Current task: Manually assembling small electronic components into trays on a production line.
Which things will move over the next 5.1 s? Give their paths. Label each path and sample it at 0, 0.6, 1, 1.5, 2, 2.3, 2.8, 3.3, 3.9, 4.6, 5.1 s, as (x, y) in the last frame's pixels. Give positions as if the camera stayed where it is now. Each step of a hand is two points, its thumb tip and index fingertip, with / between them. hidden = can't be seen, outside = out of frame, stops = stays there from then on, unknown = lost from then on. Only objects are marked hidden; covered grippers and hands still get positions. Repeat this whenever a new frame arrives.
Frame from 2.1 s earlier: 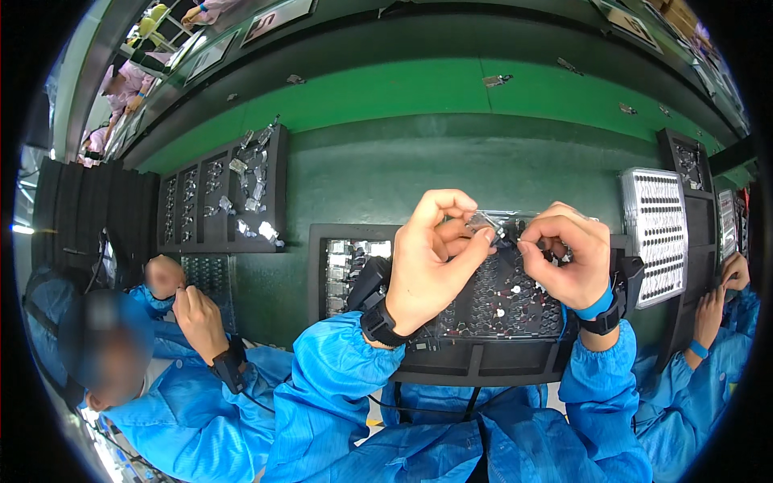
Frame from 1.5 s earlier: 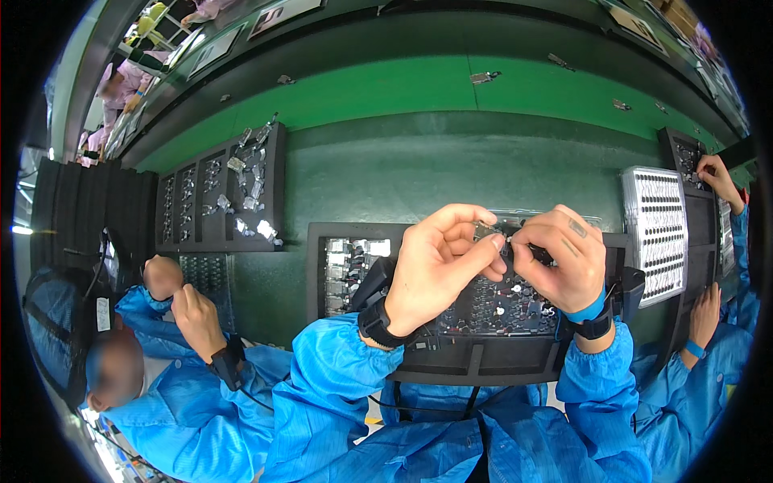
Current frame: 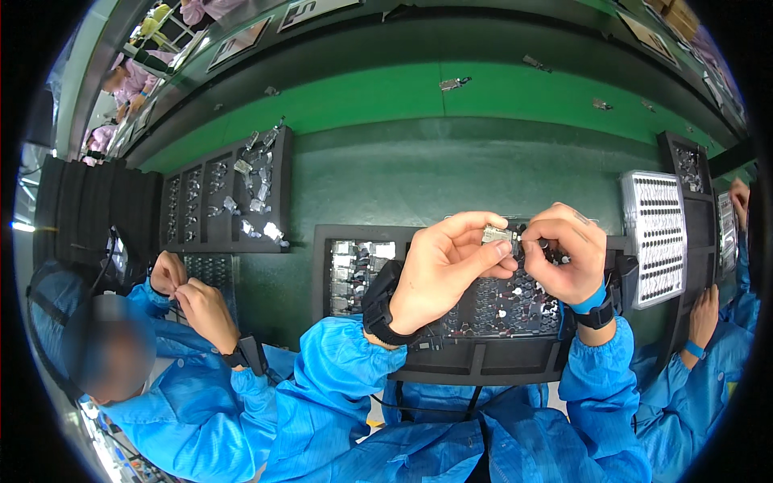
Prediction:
small circuit board with flex cable: (499, 237) (503, 242) (499, 242) (496, 236) (499, 228) (491, 228) (367, 299) (379, 336) (383, 340) (383, 340) hidden
small circuit board with flex cable: (454, 83) (454, 83) (454, 83) (454, 83) (454, 83) (454, 83) (454, 83) (454, 83) (381, 99) (427, 136) (466, 226)
left hand: (500, 245)/(504, 220) (503, 256)/(506, 225) (498, 254)/(503, 231) (498, 242)/(502, 219) (495, 235)/(500, 208) (483, 232)/(488, 207) (358, 294)/(356, 269) (372, 329)/(370, 318) (375, 97)/(365, 85) (413, 124)/(408, 110) (473, 218)/(468, 179)
right hand: (527, 243)/(530, 236) (527, 248)/(534, 239) (523, 248)/(528, 242) (519, 238)/(524, 232) (522, 228)/(522, 222) (518, 226)/(518, 221) (513, 234)/(518, 230) (512, 236)/(516, 232) (526, 230)/(523, 224) (521, 288)/(512, 277) (516, 277)/(513, 269)

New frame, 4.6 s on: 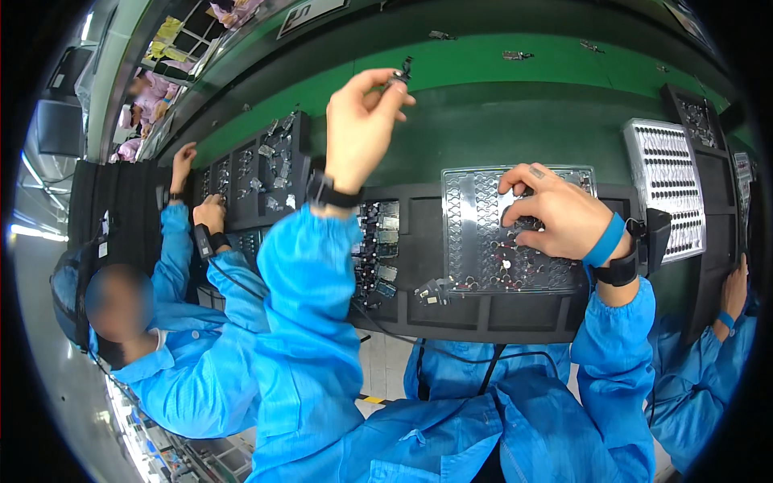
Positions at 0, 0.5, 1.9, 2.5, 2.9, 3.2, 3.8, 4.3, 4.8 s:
small circuit board with flex cable: (400, 78) (434, 150) (477, 168) (475, 168) (471, 172) (475, 171) (477, 170) (477, 183) (474, 190)
tiny wired coin motor: hidden hidden (514, 182) (509, 185) (499, 200) (502, 199) (504, 198) (507, 197) (509, 202)
left hand: (402, 85)/(398, 76) (463, 161)/(455, 127) (494, 210)/(508, 198) (502, 209)/(506, 198) (496, 215)/(501, 203) (497, 213)/(501, 209) (491, 215)/(499, 206) (494, 210)/(500, 196) (497, 209)/(504, 201)
right hand: (523, 235)/(513, 224) (516, 223)/(513, 215) (521, 180)/(519, 165) (517, 183)/(512, 167) (515, 215)/(498, 197) (517, 211)/(508, 197) (519, 210)/(519, 202) (520, 205)/(523, 193) (518, 209)/(518, 198)

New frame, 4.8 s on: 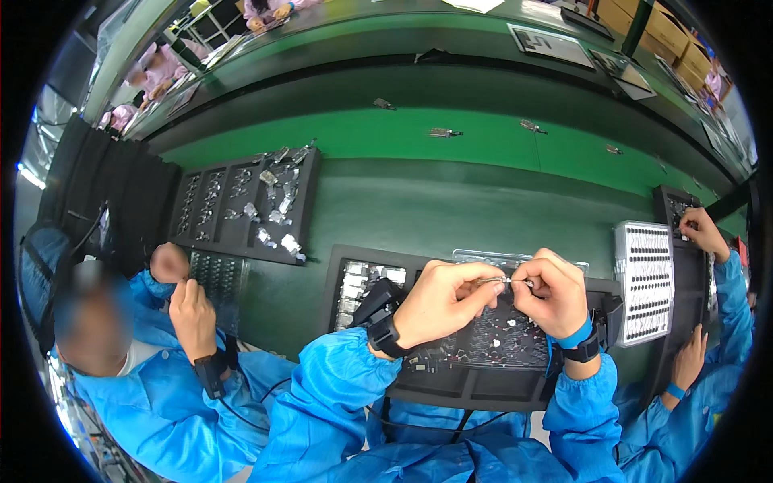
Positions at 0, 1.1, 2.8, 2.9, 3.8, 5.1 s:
small circuit board with flex cable: (498, 280) (498, 293) (500, 301) (500, 301) (404, 242) (360, 361)
tiny wired coin motor: (508, 280) hidden (509, 303) (509, 303) hidden hidden
left hand: (498, 286)/(504, 277) (496, 287)/(497, 302) (500, 305)/(508, 304) (500, 305)/(506, 302) (394, 252)/(398, 245) (362, 358)/(354, 344)
right hand: (515, 286)/(519, 278) (514, 295)/(518, 290) (515, 306)/(516, 299) (515, 305)/(517, 298) (514, 267)/(513, 250) (504, 273)/(505, 270)

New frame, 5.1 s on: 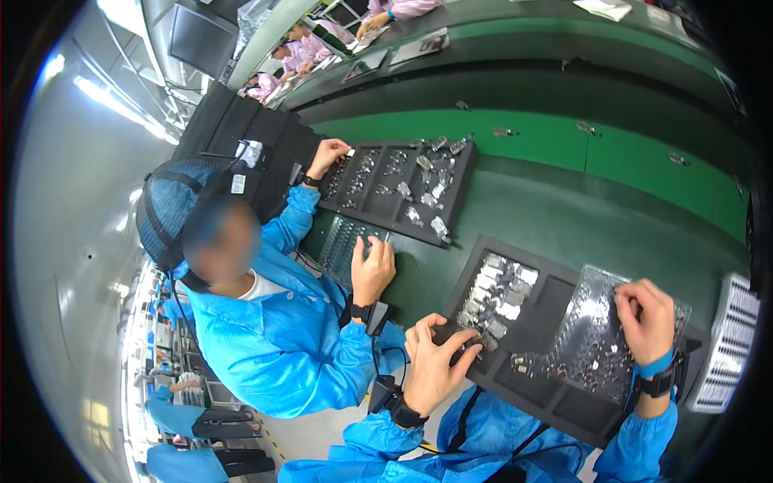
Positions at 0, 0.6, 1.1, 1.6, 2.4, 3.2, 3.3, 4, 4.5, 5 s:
small circuit board with flex cable: (505, 132) (501, 127) (542, 126) (600, 248) (599, 254) (611, 278) (620, 285) (624, 291) stops
left hand: (475, 348)/(473, 332) (489, 137)/(490, 128) (537, 133)/(534, 123) (601, 251)/(602, 220) (608, 257)/(612, 225) (613, 287)/(624, 288) (619, 301)/(630, 294) (615, 309)/(628, 300) (619, 300)/(626, 270) (616, 298)/(622, 288)
right hand: (622, 297)/(623, 295) (613, 299)/(615, 298) (625, 292)/(626, 293) (627, 311)/(628, 305) (614, 352)/(616, 343) (628, 333)/(632, 326) (638, 319)/(639, 315) (633, 312)/(628, 306) (646, 310)/(645, 311) (644, 314)/(646, 315)

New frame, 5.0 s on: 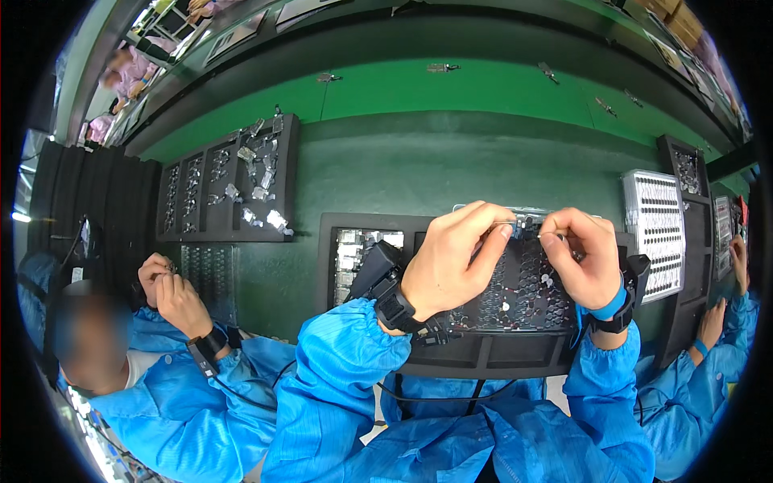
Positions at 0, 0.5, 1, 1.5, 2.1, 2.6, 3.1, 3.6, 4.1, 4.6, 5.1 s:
small circuit board with flex cable: (518, 227) (520, 236) (520, 238) (516, 235) (519, 241) (518, 240) (514, 229) (327, 293) (351, 354) (361, 334) (366, 327)
left hand: (503, 231)/(506, 218) (510, 238)/(514, 232) (510, 242)/(514, 234) (506, 237)/(508, 228) (507, 242)/(509, 234) (504, 243)/(508, 234) (502, 230)/(504, 220) (316, 287)/(312, 271) (345, 351)/(350, 336) (348, 341)/(360, 326) (356, 340)/(367, 325)
right hand: (545, 237)/(547, 237) (532, 236)/(537, 239) (531, 240)/(535, 240) (528, 234)/(531, 234) (530, 239)/(532, 237) (528, 239)/(524, 233) (524, 224)/(518, 214) (506, 231)/(504, 210) (506, 233)/(505, 214) (508, 234)/(506, 217) (503, 240)/(502, 223)

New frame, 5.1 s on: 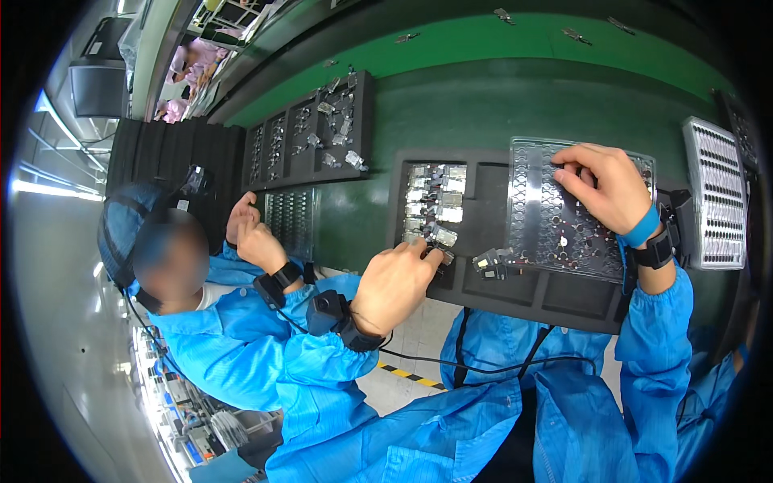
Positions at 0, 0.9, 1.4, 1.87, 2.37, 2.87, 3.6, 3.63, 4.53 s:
small circuit board with flex cable: (431, 256) (420, 268) (439, 275) (445, 271) (441, 264) (441, 264) hidden hidden hidden
small circuit board with flex cable: (504, 16) (504, 16) (504, 16) (504, 16) (504, 16) (504, 16) hidden hidden (553, 140)
left hand: (422, 272)/(434, 258) (416, 266)/(416, 254) (430, 269)/(431, 260) (445, 274)/(446, 247) (440, 190)/(435, 167) (441, 31)/(432, 25) (447, 32)/(447, 22) (446, 31)/(445, 20) (550, 168)/(555, 156)
right hand: (561, 176)/(562, 161) (561, 178)/(560, 167) (561, 178)/(561, 166) (562, 179)/(562, 168) (580, 222)/(570, 208) (544, 248)/(541, 242) (533, 262)/(532, 257) (533, 263)/(532, 257) (581, 183)/(578, 183)

